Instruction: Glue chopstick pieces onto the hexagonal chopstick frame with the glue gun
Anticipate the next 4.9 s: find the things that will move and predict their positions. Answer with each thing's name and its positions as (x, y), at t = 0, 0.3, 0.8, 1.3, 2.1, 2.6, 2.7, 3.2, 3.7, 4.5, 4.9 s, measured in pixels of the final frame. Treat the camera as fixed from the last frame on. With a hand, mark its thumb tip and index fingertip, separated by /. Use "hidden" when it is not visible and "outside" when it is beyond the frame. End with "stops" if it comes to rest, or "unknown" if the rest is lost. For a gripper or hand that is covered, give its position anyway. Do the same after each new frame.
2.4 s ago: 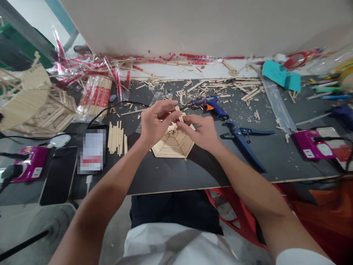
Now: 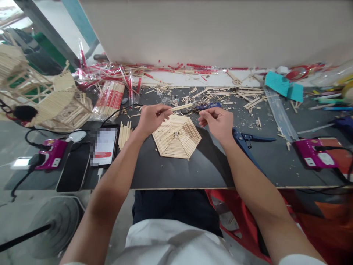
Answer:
glued pair of chopstick pieces: (181, 107) (178, 120) (179, 121) (178, 122) (180, 118) (179, 119) stops
left hand: (171, 112)/(173, 112) (171, 121)/(173, 121) (171, 122)/(173, 121) (169, 121)/(172, 120) (169, 121)/(171, 120) (170, 122)/(171, 121) (169, 121)/(171, 120) stops
right hand: (198, 111)/(199, 116) (191, 119)/(191, 110) (187, 120)/(183, 121) (187, 120)/(191, 122) (186, 122)/(185, 117) (187, 120)/(184, 121) (188, 119)/(183, 120) (193, 114)/(194, 120) (189, 117)/(189, 118) (189, 121)/(190, 124) (186, 122)/(190, 122)

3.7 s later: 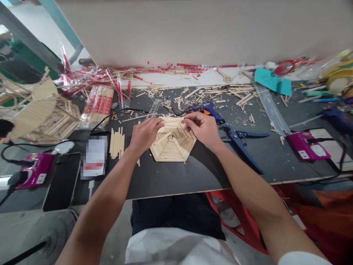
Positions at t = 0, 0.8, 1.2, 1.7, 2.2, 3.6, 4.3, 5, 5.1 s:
glued pair of chopstick pieces: (172, 123) (172, 125) (172, 125) (172, 123) (169, 115) (171, 125) (170, 127) (167, 129) (167, 129)
left hand: (161, 124)/(164, 122) (161, 125)/(163, 124) (160, 124)/(163, 125) (160, 125)/(163, 124) (159, 123)/(160, 122) (162, 125)/(164, 126) (162, 127)/(162, 129) (121, 132)/(117, 137) (123, 135)/(117, 138)

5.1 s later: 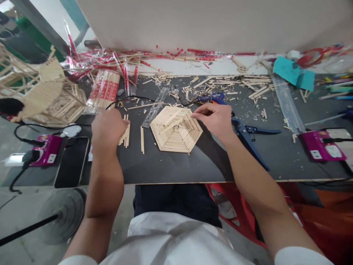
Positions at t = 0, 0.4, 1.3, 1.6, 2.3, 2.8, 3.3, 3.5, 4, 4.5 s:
short wooden chopstick piece: hidden (128, 123) (179, 112) (184, 119) (188, 121) (187, 123) (183, 130) (179, 133) stops
short wooden chopstick piece: hidden (127, 125) (177, 111) (183, 119) (186, 121) (185, 123) (169, 107) (167, 109) (126, 114) hidden
left hand: (128, 122)/(122, 124) (129, 130)/(123, 127) (179, 119)/(178, 122) (181, 125)/(182, 127) (188, 127)/(185, 133) (193, 128)/(186, 135) (175, 111)/(175, 113) (170, 113)/(170, 108) (134, 126)/(132, 122) (139, 133)/(133, 132)
right hand: (192, 111)/(194, 114) (202, 102)/(199, 105) (188, 115)/(185, 111) (182, 120)/(184, 119) (186, 115)/(188, 116) (186, 115)/(188, 115) (182, 119)/(188, 115) (182, 120)/(186, 119) (187, 116)/(186, 116) (187, 116)/(185, 116)

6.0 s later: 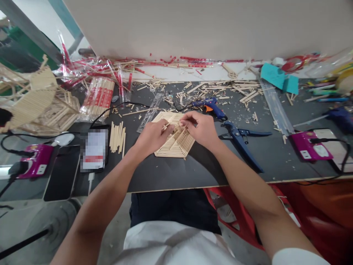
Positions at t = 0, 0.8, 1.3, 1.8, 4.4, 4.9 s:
short wooden chopstick piece: (178, 135) (169, 128) (169, 128) (172, 126) hidden hidden
short wooden chopstick piece: (167, 127) (167, 124) (168, 127) (172, 125) (171, 122) (169, 120)
left hand: (172, 127)/(167, 133) (172, 115)/(166, 119) (175, 120)/(169, 120) (176, 129)/(169, 108) (178, 137)/(170, 114) (177, 133)/(167, 109)
right hand: (182, 122)/(182, 122) (182, 121)/(181, 114) (169, 147)/(166, 119) (172, 144)/(172, 114) (199, 195)/(190, 195) (202, 113)/(214, 107)

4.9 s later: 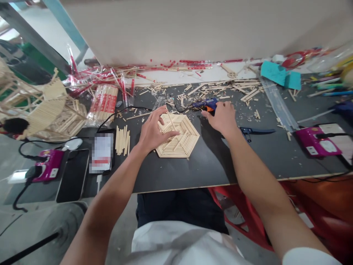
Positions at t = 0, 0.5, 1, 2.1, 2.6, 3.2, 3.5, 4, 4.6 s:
blue hot glue gun: (210, 105) (213, 95) (196, 109) (197, 108) (199, 105) (202, 102) (203, 101) (205, 100) (212, 106)
short wooden chopstick piece: (172, 121) (172, 120) (173, 121) (174, 123) (175, 124) (178, 127) (178, 127) (179, 128) (173, 121)
left hand: (180, 134)/(169, 112) (179, 139)/(167, 106) (179, 142)/(167, 105) (181, 142)/(170, 108) (182, 143)/(173, 109) (183, 146)/(176, 111) (184, 147)/(177, 112) (184, 147)/(177, 113) (180, 139)/(168, 106)
right hand: (204, 113)/(215, 107) (205, 106)/(214, 99) (197, 117)/(203, 116) (199, 116)/(202, 114) (200, 114)/(203, 112) (200, 112)/(204, 110) (200, 110)/(203, 107) (201, 109)/(204, 108) (206, 110)/(212, 103)

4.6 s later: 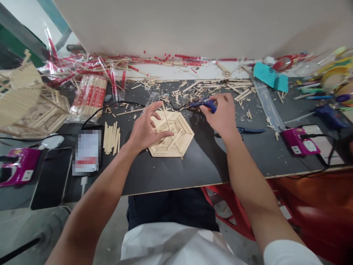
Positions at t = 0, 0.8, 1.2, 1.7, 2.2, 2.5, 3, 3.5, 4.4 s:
short wooden chopstick piece: hidden (175, 139) (179, 117) (171, 125) (172, 124) (171, 125) (172, 125) (174, 126) (176, 127)
short wooden chopstick piece: (167, 119) (161, 114) (167, 121) (170, 125) (171, 124) (170, 125) (171, 125) (173, 126) (174, 127)
left hand: (174, 138)/(162, 102) (170, 134)/(155, 99) (173, 139)/(164, 104) (174, 145)/(169, 107) (175, 144)/(169, 107) (175, 145)/(168, 106) (176, 145)/(170, 107) (178, 146)/(172, 110) (179, 149)/(177, 108)
right hand: (200, 108)/(207, 101) (166, 149)/(174, 132) (177, 135)/(180, 102) (172, 143)/(167, 116) (172, 143)/(168, 118) (172, 142)/(167, 118) (169, 127)/(172, 116) (170, 128)/(171, 125) (174, 127)/(172, 128)

